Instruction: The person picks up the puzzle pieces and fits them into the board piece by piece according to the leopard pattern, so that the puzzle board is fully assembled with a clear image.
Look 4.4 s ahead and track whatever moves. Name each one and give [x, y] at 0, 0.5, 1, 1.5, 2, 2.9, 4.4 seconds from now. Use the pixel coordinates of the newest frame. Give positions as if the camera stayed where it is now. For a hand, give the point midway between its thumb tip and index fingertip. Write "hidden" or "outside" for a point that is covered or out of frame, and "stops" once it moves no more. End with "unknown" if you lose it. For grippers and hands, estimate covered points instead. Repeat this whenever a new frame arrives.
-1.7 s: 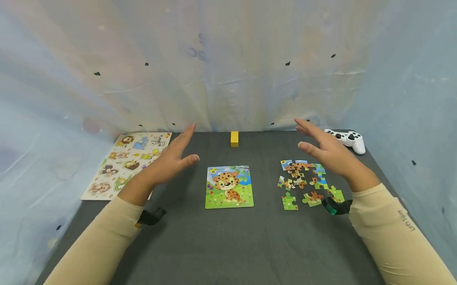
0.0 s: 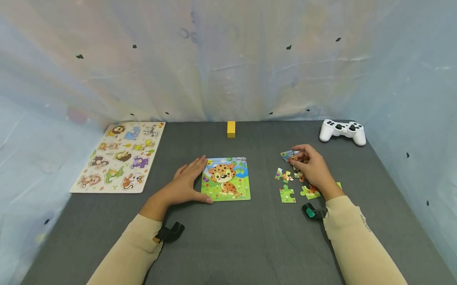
blue corner puzzle piece with sun: [288, 155] [284, 150] [243, 168] [231, 172] [225, 167] hidden [211, 164]
right hand: [289, 155] [285, 153] [247, 171] [235, 179] [220, 184] unknown

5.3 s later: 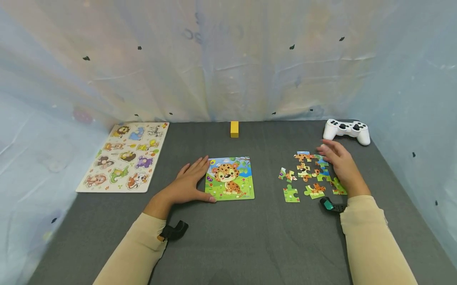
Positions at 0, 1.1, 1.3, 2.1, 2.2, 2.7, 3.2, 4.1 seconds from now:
leopard forehead puzzle piece: [303, 156] [309, 150] [310, 146] [283, 150] [278, 152] [253, 162] [234, 167] [228, 166]
right hand: [321, 141] [312, 150] [314, 145] [288, 147] [284, 150] [258, 161] [237, 162] [224, 173]

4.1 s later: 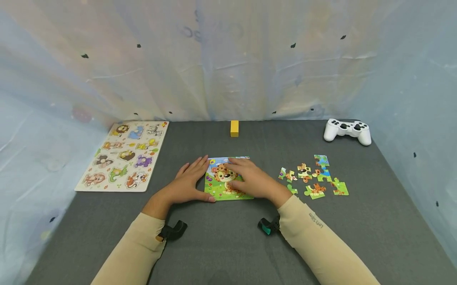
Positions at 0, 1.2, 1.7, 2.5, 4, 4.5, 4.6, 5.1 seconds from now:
corner puzzle piece with sky and tree: [321, 160] [321, 160] [321, 160] hidden [324, 159] [322, 156] [319, 156] [296, 159]
right hand: [223, 173] [221, 174] [241, 157] [318, 139] [325, 157] [324, 152] [321, 152] [298, 155]

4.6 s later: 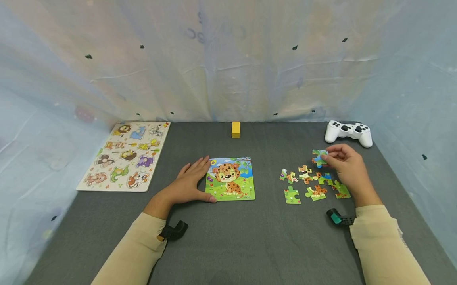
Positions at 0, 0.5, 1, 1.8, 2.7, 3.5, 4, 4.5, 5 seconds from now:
corner puzzle piece with sky and tree: [320, 158] [297, 161] [270, 173] [244, 165] stops
right hand: [322, 153] [299, 156] [271, 169] [243, 162] [232, 176] [231, 174] [252, 158] [297, 145] [316, 142]

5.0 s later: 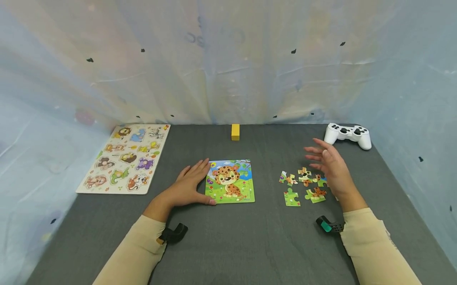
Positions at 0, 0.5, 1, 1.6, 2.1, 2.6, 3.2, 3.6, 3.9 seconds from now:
puzzle piece with flowers and cheek: [288, 178] [288, 178] [287, 177] [285, 175] [276, 173] [259, 180] [232, 181] [220, 181] [219, 178]
right hand: [315, 144] [290, 166] [282, 177] [280, 174] [275, 174] [260, 181] [236, 183] [221, 180] [221, 178]

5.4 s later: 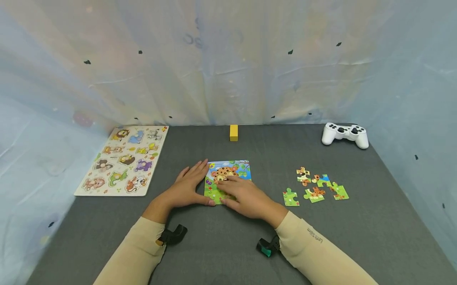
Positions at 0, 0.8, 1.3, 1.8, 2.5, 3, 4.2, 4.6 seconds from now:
green grass corner puzzle piece: [291, 199] [291, 199] [291, 199] [291, 199] [291, 199] [291, 199] [231, 193] [218, 193]
right hand: [215, 193] [229, 185] [275, 177] [308, 168] [288, 194] [287, 196] [227, 189] [214, 187]

